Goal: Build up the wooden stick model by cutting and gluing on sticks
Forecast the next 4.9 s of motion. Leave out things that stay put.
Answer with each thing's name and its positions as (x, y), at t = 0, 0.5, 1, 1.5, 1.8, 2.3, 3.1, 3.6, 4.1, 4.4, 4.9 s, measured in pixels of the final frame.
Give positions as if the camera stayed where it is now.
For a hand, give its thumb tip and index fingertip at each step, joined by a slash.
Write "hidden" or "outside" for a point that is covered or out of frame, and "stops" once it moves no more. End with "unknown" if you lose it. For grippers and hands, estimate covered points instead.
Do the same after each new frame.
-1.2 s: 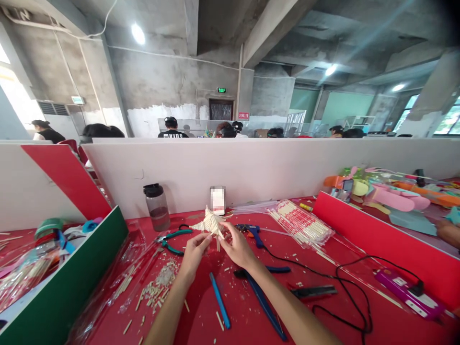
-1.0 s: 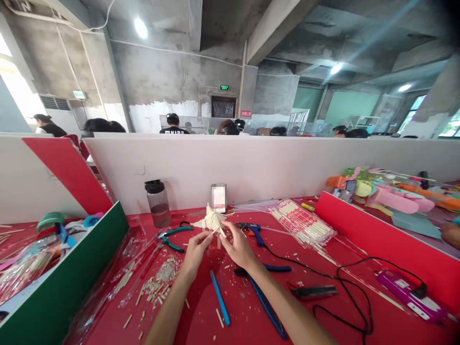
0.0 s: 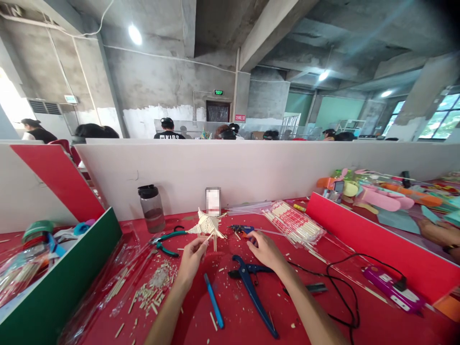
short wooden stick: (208, 239) (210, 248) (204, 251) (207, 251) (207, 251) (208, 251) (209, 253) stops
dark blue cutting shears: (250, 282) (252, 280) (232, 281) (231, 280) (229, 275) stops
left hand: (210, 241)/(212, 243) (212, 251)/(211, 257) (204, 257)/(206, 260) (207, 258)/(209, 254) (208, 258)/(209, 252) (209, 259)/(209, 251) (211, 259)/(212, 254) stops
right hand: (249, 241)/(246, 239) (244, 279)/(241, 261) (221, 262)/(213, 267) (224, 265)/(212, 266) (223, 265)/(212, 260) (224, 265)/(213, 264) (226, 264)/(216, 268) (225, 264)/(217, 275) (226, 263)/(215, 271) (226, 264)/(215, 268) (226, 265)/(218, 262)

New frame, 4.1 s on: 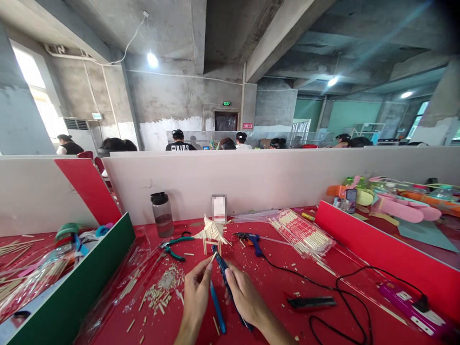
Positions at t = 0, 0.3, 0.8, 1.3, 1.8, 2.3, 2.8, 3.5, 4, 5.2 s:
short wooden stick: (213, 257) (213, 258) (215, 259) (211, 257) (212, 245) (215, 241) (215, 238) (216, 238) (217, 237) hidden
dark blue cutting shears: (229, 281) (230, 281) (230, 281) (239, 274) (247, 268) stops
left hand: (215, 263)/(217, 258) (215, 263)/(217, 257) (216, 264)/(218, 259) (213, 262)/(214, 259) (214, 246)/(212, 256) (217, 241)/(217, 248) (216, 239)/(217, 246) (216, 238)/(217, 244) (216, 238)/(217, 245) (204, 244)/(206, 251)

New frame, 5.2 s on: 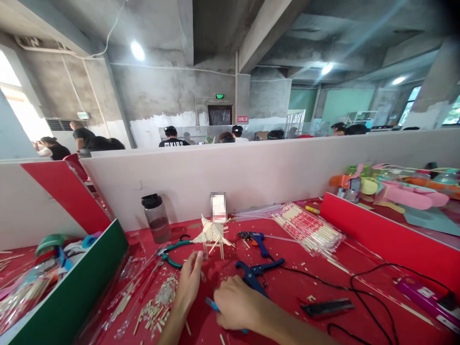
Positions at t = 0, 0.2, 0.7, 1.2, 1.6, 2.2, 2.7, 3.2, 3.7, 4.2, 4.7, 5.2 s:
light blue marker pen: (222, 312) (219, 306) (216, 306) (227, 299) (228, 271) (233, 240) (230, 243) (231, 243) (231, 243) (231, 243) (239, 233) (247, 251)
left hand: (203, 252)/(207, 258) (201, 251)/(205, 256) (201, 251)/(205, 256) (204, 250)/(208, 256) (210, 246)/(213, 254) (217, 246)/(220, 251) (216, 246)/(220, 253) (216, 246)/(220, 254) (216, 246)/(220, 253) (216, 246)/(220, 254) (217, 248)/(218, 255) (201, 265)/(195, 281)
right hand: (217, 315)/(221, 304) (219, 312)/(219, 302) (204, 302)/(211, 300) (228, 315)/(214, 284) (228, 278)/(222, 291) (226, 243)/(223, 240) (225, 245)/(221, 245) (224, 245)/(221, 245) (225, 244)/(222, 245) (226, 245)/(223, 245) (231, 235)/(229, 234) (241, 254)/(240, 258)

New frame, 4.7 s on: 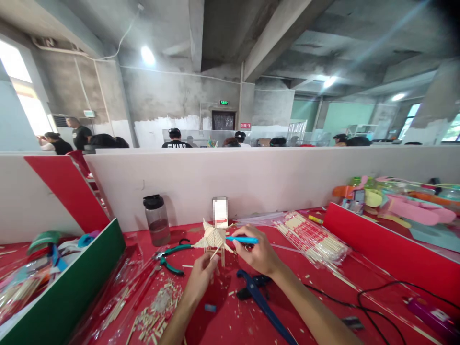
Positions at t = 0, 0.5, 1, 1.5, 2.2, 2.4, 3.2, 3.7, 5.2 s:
light blue marker pen: (243, 240) (256, 262) (247, 286) (242, 291) (239, 298) (238, 298) (236, 325) (235, 324) (240, 327)
small translucent blue pen cap: (210, 308) (210, 308) (209, 305) (214, 303) (219, 304) (218, 305) (222, 307) stops
left hand: (219, 254)/(219, 262) (202, 272)/(195, 289) (211, 304)/(210, 309) (222, 300)/(221, 301) (222, 303)/(215, 313) (225, 304)/(217, 311) (222, 259)/(216, 256) (219, 267)/(211, 271) (151, 302)/(159, 295)
right hand: (236, 242)/(234, 240) (248, 262)/(246, 266) (246, 279)/(245, 285) (244, 284)/(243, 287) (241, 294)/(240, 297) (239, 293)/(241, 297) (236, 324)/(235, 324) (237, 319)/(236, 322) (255, 280)/(252, 280)

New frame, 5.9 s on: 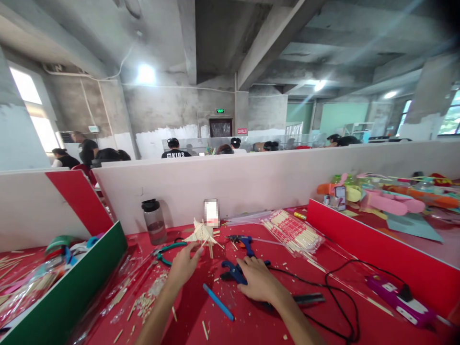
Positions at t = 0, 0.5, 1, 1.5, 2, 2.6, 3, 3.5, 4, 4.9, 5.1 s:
short wooden stick: (202, 246) (203, 246) (207, 254) (211, 262) (211, 262) (211, 263) (209, 263) (208, 268) hidden hidden hidden
dark blue cutting shears: (242, 278) (224, 272) (226, 269) (224, 272) (225, 272) (225, 273) (223, 274) (223, 276) (221, 281) (217, 288) (217, 288)
left hand: (203, 249)/(203, 247) (205, 245)/(206, 248) (206, 256)/(207, 262) (208, 264)/(208, 273) (209, 264)/(209, 274) (208, 266)/(205, 278) (207, 267)/(204, 279) (207, 270)/(204, 281) (201, 276)/(208, 261) (195, 288)/(211, 283) (195, 287)/(210, 282)
right hand: (241, 286)/(236, 263) (231, 281)/(226, 260) (232, 276)/(226, 260) (229, 274)/(219, 267) (228, 275)/(218, 272) (228, 276)/(216, 271) (227, 276)/(216, 273) (224, 275)/(220, 277) (221, 277)/(224, 284) (214, 284)/(222, 296) (213, 284)/(220, 296)

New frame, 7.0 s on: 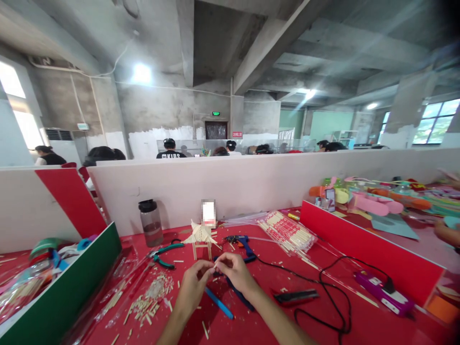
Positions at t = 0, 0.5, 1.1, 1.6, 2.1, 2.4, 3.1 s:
short wooden stick: (214, 267) (207, 262) (189, 233) (208, 222) stops
blue hot glue gun: (241, 242) (240, 239) (243, 219) (237, 219) (229, 245) (226, 250) (223, 248)
left hand: (215, 267)/(215, 269) (206, 263)/(206, 267) (190, 234)/(189, 235) (206, 224)/(207, 226) (202, 225)/(205, 226) (204, 226)/(205, 229) (202, 224)/(202, 226)
right hand: (215, 262)/(216, 267) (240, 242)/(245, 242) (247, 227)/(245, 227) (239, 235)/(241, 228) (229, 249)/(230, 255) (224, 255)/(224, 256) (221, 251)/(226, 256)

